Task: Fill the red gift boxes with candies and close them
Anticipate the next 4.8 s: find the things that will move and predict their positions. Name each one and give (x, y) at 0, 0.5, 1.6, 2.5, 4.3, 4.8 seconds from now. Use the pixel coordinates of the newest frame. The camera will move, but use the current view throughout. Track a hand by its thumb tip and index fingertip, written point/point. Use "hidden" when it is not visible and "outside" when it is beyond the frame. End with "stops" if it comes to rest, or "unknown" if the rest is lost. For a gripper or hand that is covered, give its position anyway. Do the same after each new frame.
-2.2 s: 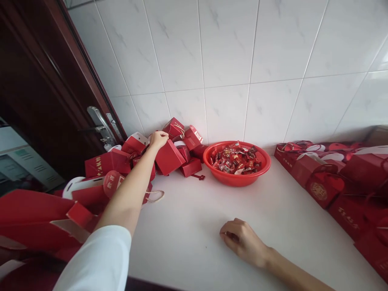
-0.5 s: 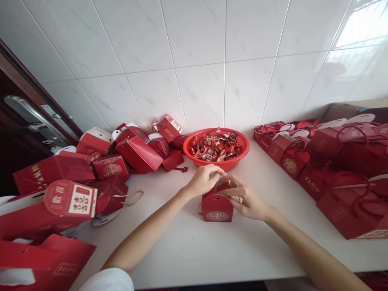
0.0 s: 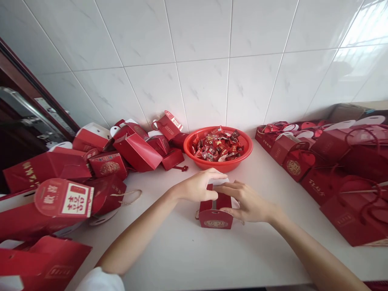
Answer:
small red gift box with rope handles: (216, 209) (213, 206) (213, 200) (219, 197) (221, 193) (216, 190)
left hand: (213, 196)/(230, 181) (204, 190)/(224, 174) (196, 184)/(215, 177) (223, 209)/(214, 172) (228, 193)/(217, 166) (206, 151)/(208, 150)
right hand: (218, 210)/(214, 199) (222, 202)/(214, 189) (231, 192)/(234, 195) (229, 205)/(223, 179) (228, 182)/(233, 171) (245, 164)/(241, 167)

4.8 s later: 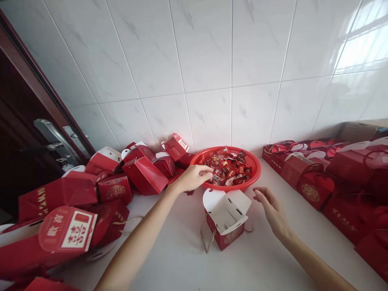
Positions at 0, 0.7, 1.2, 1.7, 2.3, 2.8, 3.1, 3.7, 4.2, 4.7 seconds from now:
handful of red wrapped candies: hidden hidden hidden hidden hidden hidden hidden hidden (228, 155) (244, 156)
left hand: (214, 174)/(215, 172) (221, 188)/(220, 187) (226, 188)/(225, 185) (231, 187)/(227, 186) (227, 190)/(228, 186) (229, 188)/(231, 184) (228, 189)/(231, 186) (229, 179)/(233, 172) (232, 161)/(232, 160) (230, 162)/(228, 157)
right hand: (256, 189)/(252, 192) (252, 199)/(248, 197) (252, 199)/(248, 200) (253, 200)/(248, 200) (252, 202)/(245, 201) (253, 198)/(247, 199) (254, 196)/(249, 198) (257, 170)/(254, 169) (231, 158)/(233, 161) (240, 151)/(245, 154)

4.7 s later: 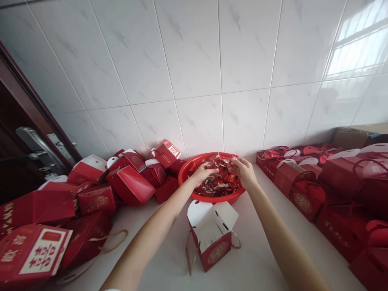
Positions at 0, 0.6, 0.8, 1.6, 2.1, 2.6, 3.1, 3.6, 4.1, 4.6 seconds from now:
left hand: (220, 171)/(219, 165) (235, 189)/(236, 186) (223, 183)/(226, 181) (222, 181)/(227, 183) (218, 176)/(224, 177) (218, 177)/(220, 180) (218, 173)/(223, 172) (225, 167)/(226, 166) (219, 174)/(224, 177) (217, 188)/(225, 182)

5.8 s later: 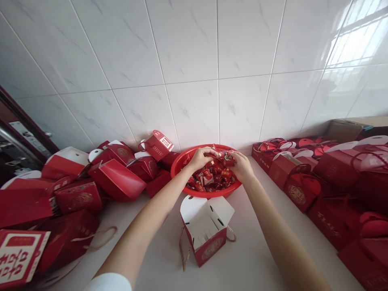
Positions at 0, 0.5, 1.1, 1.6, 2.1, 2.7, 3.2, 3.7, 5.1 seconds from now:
handful of red wrapped candies: (229, 158) (226, 158) (228, 158) (228, 157) (229, 157) (229, 158) (228, 159) (226, 158) (213, 168)
left hand: (215, 159)/(218, 157) (215, 160)/(220, 148) (221, 183)/(225, 178) (223, 188)/(223, 184) (219, 167)/(219, 169) (222, 165)/(220, 161) (219, 155)/(215, 160) unknown
right hand: (228, 152)/(230, 152) (224, 153)/(227, 153) (230, 151)/(233, 152) (230, 151)/(233, 152) (230, 151)/(232, 152) (230, 150)/(232, 152) (227, 152)/(228, 152) (224, 152)/(226, 152) (215, 159)/(214, 160)

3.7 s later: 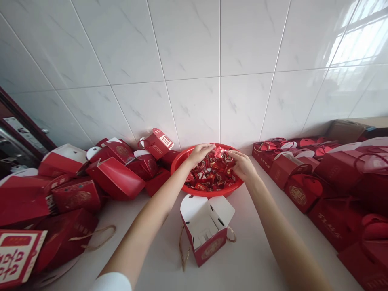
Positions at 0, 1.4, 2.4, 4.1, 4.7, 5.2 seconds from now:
handful of red wrapped candies: (227, 158) (215, 168) (222, 166) (221, 167) (222, 165) (218, 170)
flat red and white candy packet: hidden (181, 164) (187, 161) hidden (186, 166) (187, 169)
right hand: (225, 152)/(226, 152) (217, 159)/(216, 160) (225, 153)/(221, 155) (224, 155)/(221, 156) (225, 154)/(222, 155) (217, 163)/(222, 166)

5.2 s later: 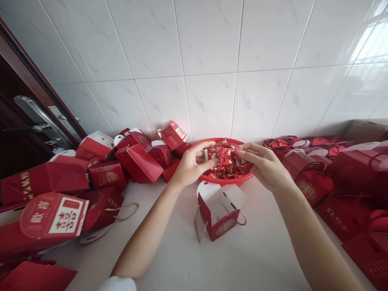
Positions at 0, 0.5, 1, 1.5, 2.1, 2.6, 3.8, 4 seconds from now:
small red gift box with rope handles: (220, 212) (220, 212) (219, 213) (218, 214) (218, 214) (218, 214) (225, 230) (225, 228)
handful of red wrapped candies: (236, 157) (237, 167) (225, 189) (223, 188) (219, 206) (220, 217) (220, 217) hidden
flat red and white candy packet: (207, 155) (216, 202) (213, 216) (213, 216) hidden hidden hidden hidden
left hand: (220, 162)/(218, 145) (214, 198)/(220, 188) (202, 202)/(213, 190) (200, 205)/(214, 188) (200, 206)/(214, 187) (200, 206)/(209, 187) (209, 220)/(222, 193) (217, 218)/(224, 186)
right hand: (237, 150)/(239, 154) (231, 163)/(230, 161) (222, 183)/(227, 187) (217, 190)/(218, 194) (221, 197)/(211, 202) (228, 181)/(227, 181) (237, 234)/(238, 209) (237, 233)/(232, 216)

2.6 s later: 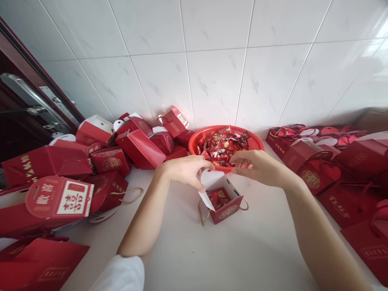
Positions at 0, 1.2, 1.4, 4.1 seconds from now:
small red gift box with rope handles: (221, 200) (229, 217) (229, 216) (236, 218)
left hand: (204, 192)/(212, 174) (212, 206)/(225, 180) (220, 203)/(227, 174) (233, 208)/(238, 195)
right hand: (232, 168)/(231, 168) (239, 218)/(241, 196) (239, 218)/(235, 202) unknown

